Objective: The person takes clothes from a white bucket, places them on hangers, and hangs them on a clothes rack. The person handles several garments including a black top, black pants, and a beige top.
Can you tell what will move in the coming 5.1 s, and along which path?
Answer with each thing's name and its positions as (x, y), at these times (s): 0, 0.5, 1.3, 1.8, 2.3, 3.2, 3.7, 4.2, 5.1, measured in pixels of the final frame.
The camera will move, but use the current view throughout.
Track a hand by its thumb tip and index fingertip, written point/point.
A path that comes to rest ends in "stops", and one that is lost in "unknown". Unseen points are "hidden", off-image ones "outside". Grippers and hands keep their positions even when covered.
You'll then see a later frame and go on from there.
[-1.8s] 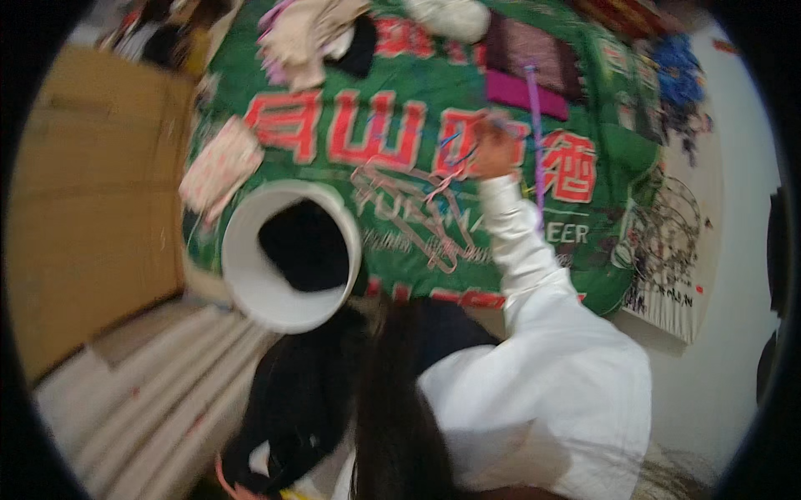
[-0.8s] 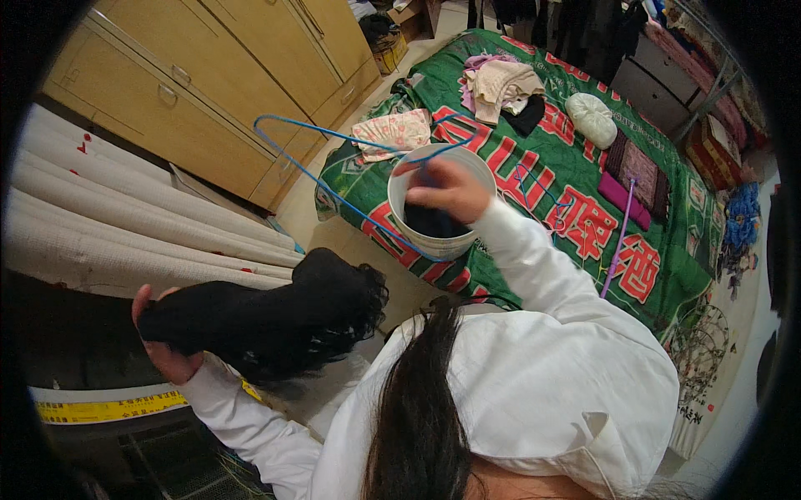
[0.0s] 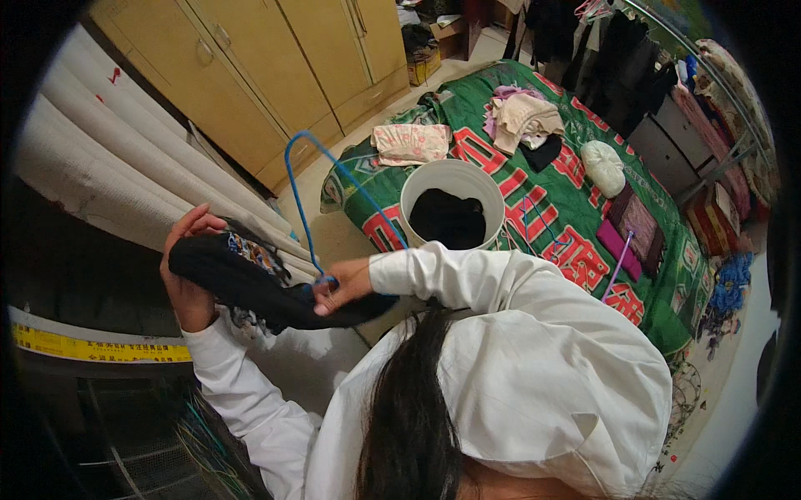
black embroidered fringed garment: (257, 285) (316, 237) (337, 275) (364, 286) (354, 293) (339, 312) (304, 317) (314, 239) (303, 307)
blue hanger: (332, 212) (387, 90) (370, 85) (320, 230) (383, 203) (375, 271) (292, 239) (275, 243) (295, 257)
left hand: (188, 248)/(197, 208) (149, 273)/(147, 244) (207, 222)/(198, 209) (325, 285)/(339, 294) (269, 263)/(274, 247) (241, 277)/(245, 271) (163, 289)/(165, 270) (178, 301)/(167, 289) (266, 278)/(254, 249)
right hand: (324, 316)/(308, 303) (338, 181)/(330, 164) (360, 174)/(362, 182) (323, 248)/(319, 246) (406, 200)/(406, 186) (395, 235)/(368, 255) (372, 267)/(353, 279) (414, 114)/(371, 106) (301, 284)/(289, 243)

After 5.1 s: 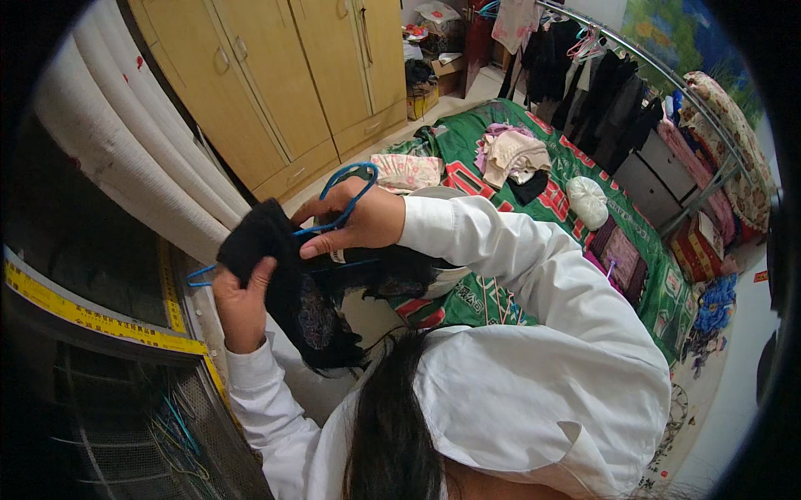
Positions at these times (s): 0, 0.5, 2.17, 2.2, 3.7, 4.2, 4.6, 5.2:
black embroidered fringed garment: (307, 287) (301, 308) (462, 298) (460, 291) (173, 351) (128, 418) hidden hidden
blue hanger: (307, 237) (320, 257) (434, 254) (427, 251) (69, 329) hidden hidden hidden
purple clothes pole: (609, 270) (609, 270) (609, 270) (609, 270) (261, 398) (167, 463) hidden hidden
left hand: (274, 258)/(266, 232) (253, 301)/(259, 277) (356, 277)/(346, 283) (352, 274)/(345, 279) unknown
right hand: (310, 260)/(301, 227) (293, 250)/(313, 236) (540, 318)/(540, 321) (548, 330)/(549, 335) (454, 348)/(453, 343) (401, 360)/(404, 359) (277, 388)/(292, 384) unknown

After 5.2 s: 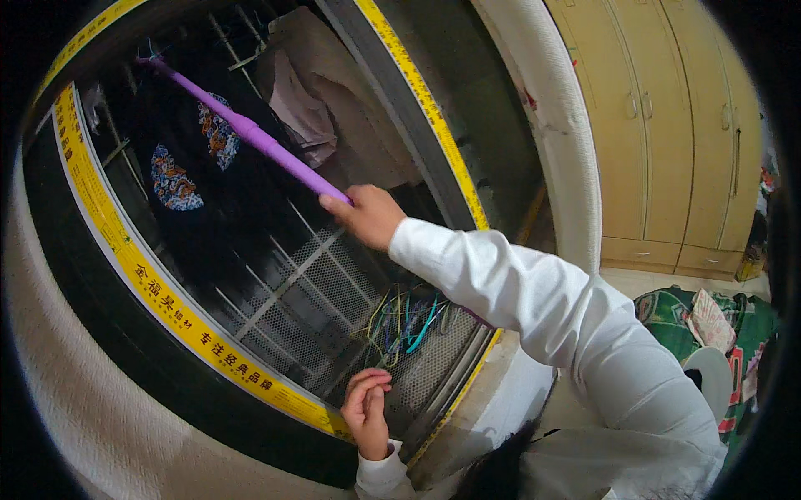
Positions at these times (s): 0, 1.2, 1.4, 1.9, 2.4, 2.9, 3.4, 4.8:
black embroidered fringed garment: (200, 175) (200, 201) (193, 208) (193, 208) (193, 208) hidden hidden hidden
purple clothes pole: (294, 165) (261, 197) (275, 214) (275, 207) (461, 280) (730, 375) hidden hidden
pink hanger: (657, 485) (657, 485) (657, 485) (657, 485) (657, 485) (657, 485) (657, 485) (690, 477)
left hand: (379, 385)/(385, 379) (385, 393)/(393, 389) (397, 390)/(405, 386) (465, 356)/(470, 349) (504, 408)/(511, 403) (598, 420)/(601, 422) (671, 412)/(671, 417) (690, 366)/(694, 365)
right hand: (322, 202)/(347, 214) (283, 225)/(308, 233) (303, 250)/(326, 254) (276, 240)/(301, 269) (392, 301)/(411, 328) (677, 478)/(679, 478) unknown

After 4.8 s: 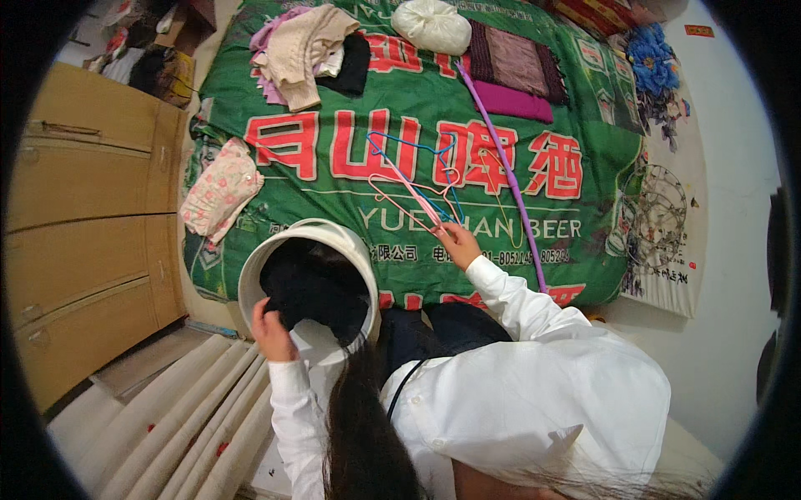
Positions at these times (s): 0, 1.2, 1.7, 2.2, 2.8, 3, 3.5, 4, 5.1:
black fleece-lined pants: (313, 290) outside outside outside outside outside outside outside (329, 493)
pink hanger: (417, 200) (331, 418) outside outside outside outside outside outside outside
left hand: (274, 313)/(270, 299) outside outside outside outside outside outside (353, 498)/outside outside
right hand: (438, 234)/(434, 231) (347, 440)/(347, 438) outside outside outside outside outside outside outside

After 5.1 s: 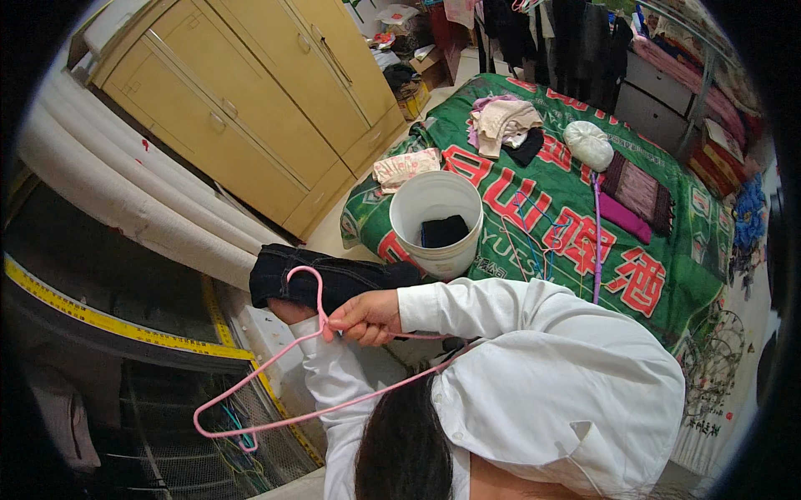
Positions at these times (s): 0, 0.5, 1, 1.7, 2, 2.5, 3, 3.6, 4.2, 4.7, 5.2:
black fleece-lined pants: (332, 275) (340, 285) (358, 298) (344, 319) (344, 313) (351, 306) (359, 309) (323, 305) (338, 317) (351, 314) (348, 300)
pink hanger: (319, 369) (325, 369) (296, 335) (265, 224) (275, 207) (254, 212) (311, 203) (304, 291) (315, 279) (325, 297) (334, 280)
left hand: (284, 281)/(283, 267) (269, 295)/(271, 283) (300, 283)/(288, 278) (296, 321)/(259, 299) (309, 334)/(281, 319) (321, 338)/(298, 321) (300, 311)/(302, 301) (233, 355)/(234, 342) (219, 373)/(242, 330) (257, 352)/(268, 336) (286, 367)/(280, 358)
right hand: (332, 322)/(330, 337) (327, 334)/(338, 336) (300, 296)/(305, 300) (276, 232)/(282, 247) (271, 237)/(280, 264) (283, 231)/(295, 250) (305, 175)/(298, 194) (309, 238)/(310, 232) (323, 235)/(312, 224) (323, 254)/(331, 256) (329, 240)/(342, 237)

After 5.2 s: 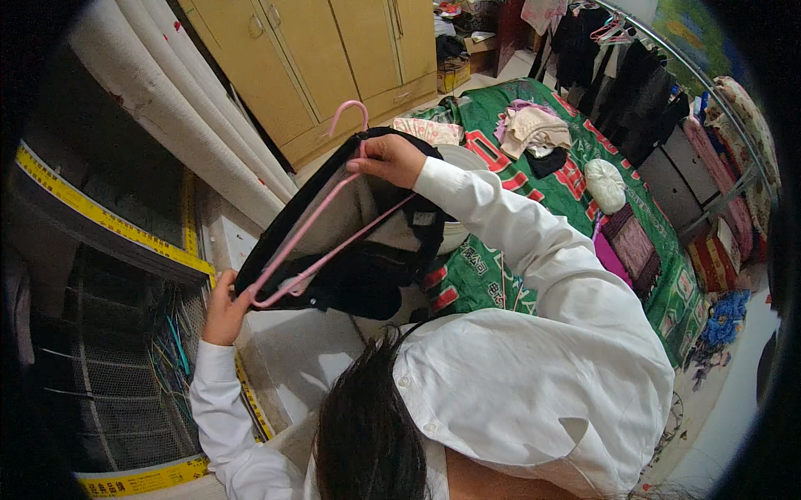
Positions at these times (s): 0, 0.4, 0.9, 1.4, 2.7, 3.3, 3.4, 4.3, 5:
purple clothes pole: (596, 229) (596, 229) (596, 229) (596, 229) (569, 291) (307, 238) (293, 267) (146, 286) (100, 332)
black fleece-lined pants: (344, 237) (355, 247) (339, 249) (367, 271) (372, 253) (311, 223) (300, 223) (132, 245) (111, 339)
pink hanger: (338, 212) (344, 196) (329, 205) (324, 241) (319, 230) (215, 211) (208, 209) hidden hidden
left hand: (253, 290)/(249, 277) (254, 275)/(247, 265) (217, 289)/(205, 272) (303, 262)/(297, 239) (280, 232)/(268, 216) (191, 223)/(169, 210) (176, 219)/(153, 207) unknown
right hand: (350, 169)/(362, 171) (362, 162)/(370, 160) (341, 191)/(353, 182) (331, 246)/(334, 230) (546, 340)/(550, 343) (481, 316)/(483, 315) (472, 314)/(475, 312) (364, 299)/(356, 287) (252, 329)/(243, 315)

